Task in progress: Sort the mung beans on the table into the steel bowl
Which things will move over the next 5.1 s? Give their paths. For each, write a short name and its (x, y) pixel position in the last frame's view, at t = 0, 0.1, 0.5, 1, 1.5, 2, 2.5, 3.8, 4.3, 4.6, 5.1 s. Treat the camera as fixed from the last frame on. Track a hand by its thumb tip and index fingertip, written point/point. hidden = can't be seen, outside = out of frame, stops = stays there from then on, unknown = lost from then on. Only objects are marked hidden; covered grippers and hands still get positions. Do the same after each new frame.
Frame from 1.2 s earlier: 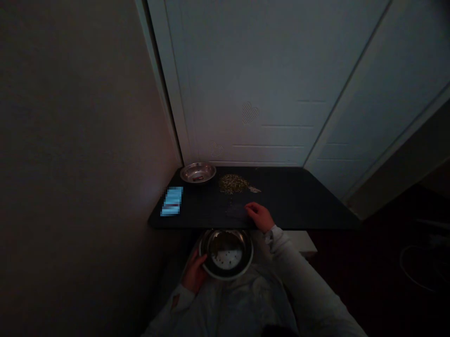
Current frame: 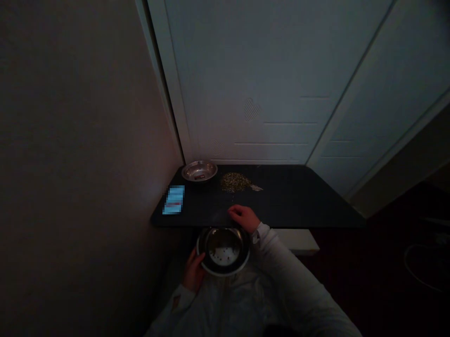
clear plastic scraper: (221, 216) (221, 216) (237, 202) (247, 201) (240, 202) (256, 191) (253, 198) (232, 196) (228, 202) (231, 202) (245, 213)
right hand: (230, 214)/(227, 214) (229, 214)/(228, 213) (245, 203)/(246, 205) (255, 199)/(256, 201) (248, 202)/(249, 204) (262, 188)/(263, 190) (261, 199)/(261, 200) (240, 195)/(239, 195) (236, 202)/(235, 202) (240, 200)/(239, 200) (253, 212)/(253, 212)

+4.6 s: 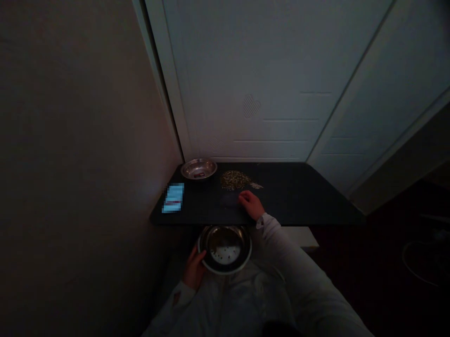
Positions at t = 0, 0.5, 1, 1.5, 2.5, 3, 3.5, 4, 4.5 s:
clear plastic scraper: (231, 199) (245, 210) (239, 216) (235, 209) (233, 208) (254, 191) (236, 200) (217, 209) (215, 213)
right hand: (240, 198)/(239, 198) (253, 209)/(253, 209) (247, 214)/(247, 213) (242, 205)/(243, 206) (241, 205)/(241, 206) (260, 191)/(261, 192) (243, 198)/(244, 198) (224, 207)/(224, 207) (222, 213)/(223, 212)

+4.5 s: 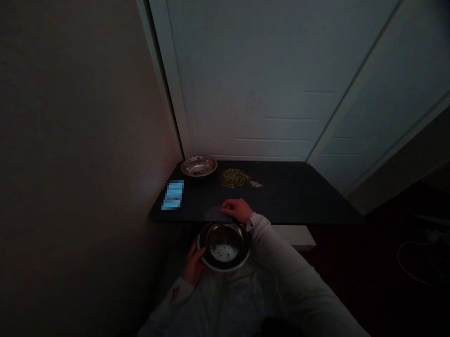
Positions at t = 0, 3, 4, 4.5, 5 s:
steel bowl with mung beans: (224, 245) hidden (224, 258) stops
clear plastic scraper: (214, 211) (243, 184) (243, 186) stops
right hand: (221, 211)/(222, 210) (253, 184)/(250, 182) (252, 185)/(250, 183) (251, 186)/(248, 184) (250, 188)/(247, 186)

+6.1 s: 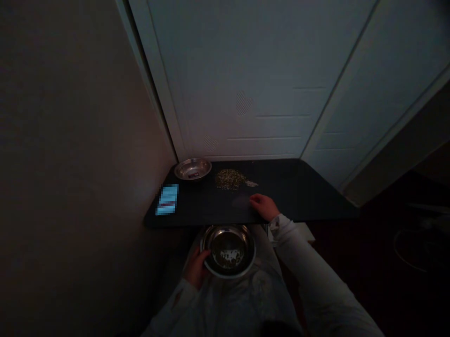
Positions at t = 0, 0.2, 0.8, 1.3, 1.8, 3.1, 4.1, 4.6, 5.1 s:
clear plastic scraper: (242, 201) (237, 208) (240, 202) (248, 190) (243, 194) (224, 208) (234, 207) (235, 200) (249, 189)
right hand: (251, 202)/(248, 201) (246, 208)/(244, 207) (249, 202)/(246, 201) (255, 191)/(253, 190) (251, 193)/(248, 192) (232, 205)/(231, 204) (236, 205)/(234, 203) (243, 197)/(241, 196) (255, 189)/(255, 190)

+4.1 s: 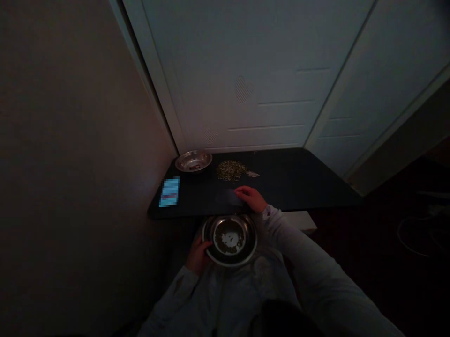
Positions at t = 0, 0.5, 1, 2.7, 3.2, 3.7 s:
clear plastic scraper: (234, 197) (235, 190) (250, 179) (241, 179) (238, 180) (235, 182)
right hand: (237, 194)/(234, 193) (243, 187)/(242, 186) (256, 179)/(256, 180) (249, 180)/(248, 177) (246, 181)/(244, 178) (242, 182)/(240, 178)

